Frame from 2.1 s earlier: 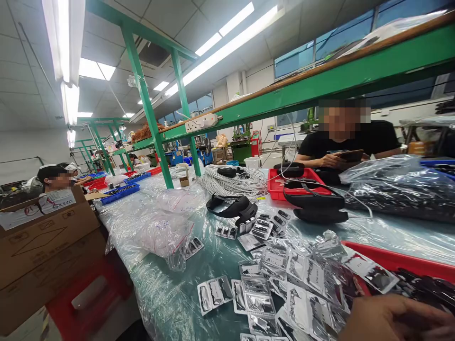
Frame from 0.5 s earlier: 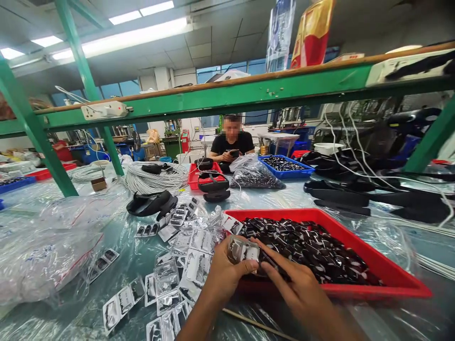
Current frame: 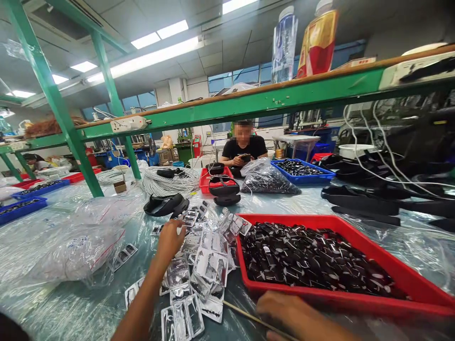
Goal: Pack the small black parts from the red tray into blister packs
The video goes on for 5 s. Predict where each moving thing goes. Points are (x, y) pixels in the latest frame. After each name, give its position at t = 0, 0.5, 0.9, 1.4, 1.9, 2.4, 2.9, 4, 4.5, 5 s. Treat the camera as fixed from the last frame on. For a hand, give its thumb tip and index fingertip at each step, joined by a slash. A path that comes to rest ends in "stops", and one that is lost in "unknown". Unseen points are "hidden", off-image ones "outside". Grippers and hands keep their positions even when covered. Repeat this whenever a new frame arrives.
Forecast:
wooden stick: (259, 322) outside (333, 286) (285, 309) (259, 307) (264, 326) (285, 314) (259, 330) (264, 303) (269, 330)
silver blister pack: hidden (178, 232) (217, 339) outside outside outside outside outside outside (227, 265)
left hand: (189, 225)/(189, 224) (177, 236)/(176, 228) outside/(203, 302) outside/(246, 336) outside/(246, 335) outside outside/(237, 340) outside outside/(223, 329) (223, 271)/(212, 250)
right hand: (270, 314)/(255, 300) (275, 332)/outside (284, 268)/(285, 300) (257, 289)/(270, 336) (239, 312)/outside (235, 303)/outside (246, 299)/outside (227, 309)/outside (249, 309)/(262, 319) (254, 288)/(241, 267)

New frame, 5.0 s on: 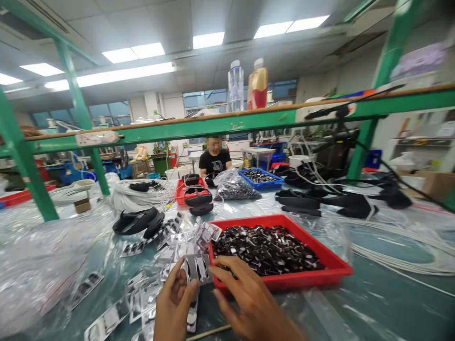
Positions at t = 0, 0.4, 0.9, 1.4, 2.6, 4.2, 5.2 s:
wooden stick: (210, 332) (210, 332) (210, 332) (210, 332) (210, 332) (244, 273) (222, 298)
silver blister pack: (197, 269) (213, 234) (222, 241) (213, 243) (215, 248) hidden hidden
left hand: (193, 275)/(184, 258) (221, 239)/(219, 231) (213, 239)/(213, 234) (218, 244)/(216, 236) (219, 245)/(214, 237) outside/(216, 321) outside/(208, 326)
right hand: (218, 284)/(208, 268) (220, 249)/(221, 236) (228, 249)/(226, 230) (218, 257)/(214, 237) (231, 243)/(222, 234) (234, 245)/(235, 285) (203, 282)/(220, 318)

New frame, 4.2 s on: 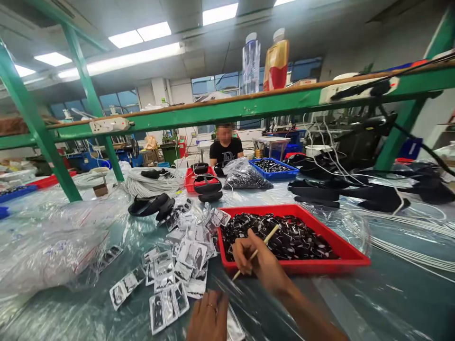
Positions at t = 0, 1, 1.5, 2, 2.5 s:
wooden stick: (256, 252) (239, 274) (237, 274) (245, 262) (228, 285)
silver blister pack: (232, 325) (229, 326) (228, 327) (224, 324) (216, 336)
left hand: (225, 317)/(226, 294) (232, 339)/(218, 296) (228, 340)/(215, 296) outside/(210, 297) (220, 336)/(214, 313)
right hand: (246, 227)/(246, 263) (215, 258)/(230, 290) (213, 260)/(228, 293) (215, 258)/(233, 288) (198, 275)/(217, 307)

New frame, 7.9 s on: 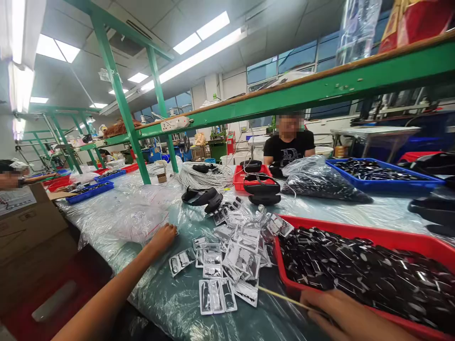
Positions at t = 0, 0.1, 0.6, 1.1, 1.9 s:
wooden stick: (291, 301) (287, 294) (305, 278) (317, 287) (266, 297)
silver blister pack: hidden hidden (174, 221) outside hidden
left hand: (179, 239)/(176, 234) (177, 242)/(176, 236) (171, 246)/(178, 236) outside/(283, 339) outside
right hand: (305, 308)/(298, 316) (303, 302)/(295, 310) (284, 276)/(300, 305) (285, 268)/(307, 325) (257, 319)/outside

